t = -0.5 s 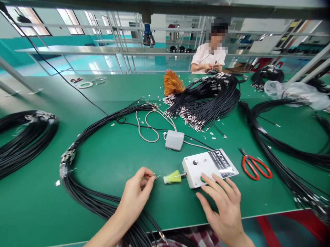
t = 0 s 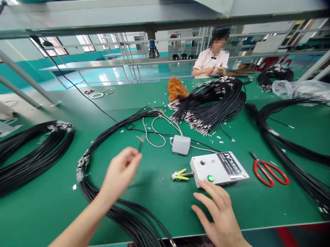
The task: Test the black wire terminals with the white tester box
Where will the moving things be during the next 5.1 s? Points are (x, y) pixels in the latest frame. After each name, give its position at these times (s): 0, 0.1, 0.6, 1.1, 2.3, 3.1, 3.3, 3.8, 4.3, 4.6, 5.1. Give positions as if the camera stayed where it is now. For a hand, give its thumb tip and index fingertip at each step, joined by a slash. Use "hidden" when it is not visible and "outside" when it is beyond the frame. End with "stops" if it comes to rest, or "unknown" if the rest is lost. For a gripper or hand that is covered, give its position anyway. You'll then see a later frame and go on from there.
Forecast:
black wire with stripped end: (137, 152) (125, 135) (140, 169) stops
black wire with stripped end: hidden hidden (167, 224) (165, 201) (167, 197) (165, 197) (165, 194) (166, 194) (168, 195) (168, 197) (159, 182)
left hand: (141, 154)/(139, 159) (133, 135)/(131, 135) (166, 221)/(168, 234) (166, 202)/(172, 207) (171, 197)/(171, 205) (172, 197)/(169, 204) (171, 194)/(167, 200) (178, 196)/(177, 197) (170, 194)/(171, 200) (172, 193)/(173, 199) (167, 175)/(168, 182)
right hand: (200, 201)/(195, 194) (198, 204)/(191, 199) (199, 209)/(191, 206) unknown

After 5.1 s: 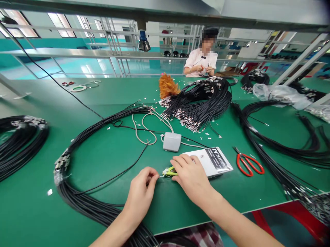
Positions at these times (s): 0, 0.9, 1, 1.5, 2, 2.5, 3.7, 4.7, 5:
black wire with stripped end: (150, 180) (155, 175) (155, 174) (153, 175) (133, 154) (127, 169) stops
black wire with stripped end: hidden hidden hidden hidden hidden (151, 233) (153, 197) (152, 197) (157, 191)
left hand: (157, 173)/(158, 179) (162, 170)/(162, 175) (162, 170)/(162, 175) (159, 170)/(159, 175) (134, 134)/(132, 138) (151, 225)/(154, 240) (159, 197)/(152, 205) (159, 197)/(152, 205) (165, 196)/(168, 191)
right hand: (172, 173)/(172, 168) (173, 173)/(174, 169) (185, 170)/(182, 165) (207, 181)/(201, 186) (197, 202)/(188, 204) (193, 202)/(186, 202) (158, 216)/(155, 215) (158, 192)/(157, 194) (160, 190)/(158, 196)

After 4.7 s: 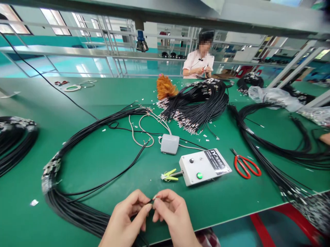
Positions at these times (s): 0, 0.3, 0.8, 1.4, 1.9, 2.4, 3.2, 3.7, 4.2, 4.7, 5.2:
black wire with stripped end: (149, 202) (155, 196) (154, 196) (155, 195) (153, 193) (155, 198) (153, 192) (151, 180) (152, 178) (153, 178) (148, 182)
left hand: (156, 203)/(149, 211) (163, 202)/(166, 195) (156, 197)/(158, 202) (158, 192)/(159, 200) (156, 190)/(154, 198) (163, 197)/(161, 200) (157, 189)/(158, 196) (158, 175)/(159, 181) (160, 174)/(161, 179) (161, 175)/(161, 179) (156, 176)/(156, 182)
right hand: (156, 197)/(155, 200) (157, 196)/(156, 201) (159, 198)/(159, 206) (164, 193)/(163, 199) (159, 194)/(158, 197) (157, 196)/(157, 202) (166, 191)/(164, 197) (173, 173)/(173, 177) (174, 173)/(174, 176) (183, 176)/(182, 170) (206, 184)/(202, 187)

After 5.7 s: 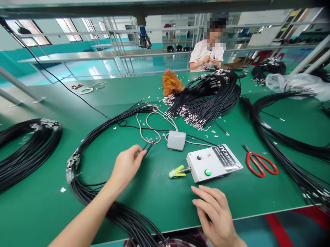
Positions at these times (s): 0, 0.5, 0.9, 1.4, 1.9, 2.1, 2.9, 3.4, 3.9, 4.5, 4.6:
black wire with stripped end: (144, 150) (136, 169) stops
black wire with stripped end: hidden (162, 234) (168, 202) (166, 197) (163, 194) (161, 195) (163, 193) (168, 192) (159, 178) (161, 176) (162, 176)
left hand: (146, 153)/(143, 158) (159, 228)/(163, 237) (165, 204)/(172, 209) (167, 197)/(168, 205) (167, 197)/(165, 203) (167, 198)/(162, 203) (167, 191)/(167, 200) (168, 192)/(173, 201) (168, 174)/(166, 180) (171, 172)/(168, 178) (171, 173)/(168, 178)
right hand: (204, 204)/(194, 204) (200, 201)/(193, 199) (187, 204)/(182, 202) (178, 196)/(175, 199) (169, 196)/(170, 197) (165, 195)/(165, 198) (173, 194)/(172, 199) (173, 192)/(174, 197) (180, 172)/(177, 168) (182, 171)/(180, 172) (182, 171)/(180, 172)

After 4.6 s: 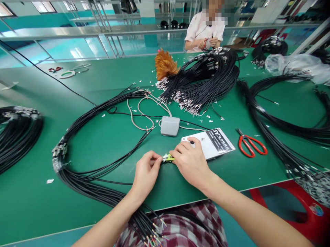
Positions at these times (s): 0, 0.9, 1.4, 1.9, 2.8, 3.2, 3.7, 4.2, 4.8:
black wire with stripped end: (153, 161) (146, 162) (140, 158) (131, 140) stops
black wire with stripped end: hidden hidden hidden hidden (152, 178) (149, 179) (154, 175) (154, 174) (149, 168)
left hand: (163, 158)/(161, 163) (157, 159)/(154, 162) (147, 157)/(142, 163) (145, 165)/(147, 163) (156, 180)/(157, 185) (159, 181)/(160, 177) (165, 175)/(167, 172) (158, 172)/(159, 177) (156, 166)/(157, 172)
right hand: (175, 156)/(172, 156) (207, 166)/(202, 168) (193, 182)/(185, 183) (193, 182)/(185, 181) (162, 181)/(164, 180) (158, 176)/(160, 180) (161, 176)/(164, 180) (165, 173)/(165, 179) (170, 163)/(169, 163)

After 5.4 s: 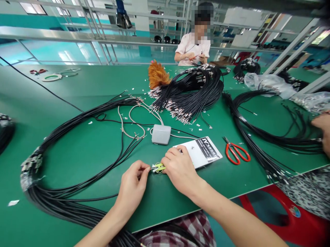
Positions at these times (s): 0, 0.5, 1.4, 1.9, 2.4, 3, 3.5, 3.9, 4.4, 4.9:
black wire with stripped end: (142, 172) (143, 171) (135, 167) (111, 161) stops
left hand: (150, 167)/(150, 172) (152, 167)/(151, 173) (145, 170)/(140, 170) (123, 136)/(119, 138) unknown
right hand: (165, 163)/(165, 167) (163, 169)/(164, 162) (189, 185)/(186, 187) (184, 187)/(179, 188) (184, 190)/(177, 189) (151, 200)/(150, 200) (145, 196)/(145, 199) (148, 188)/(147, 190) (149, 192)/(148, 194) (139, 195)/(143, 199)

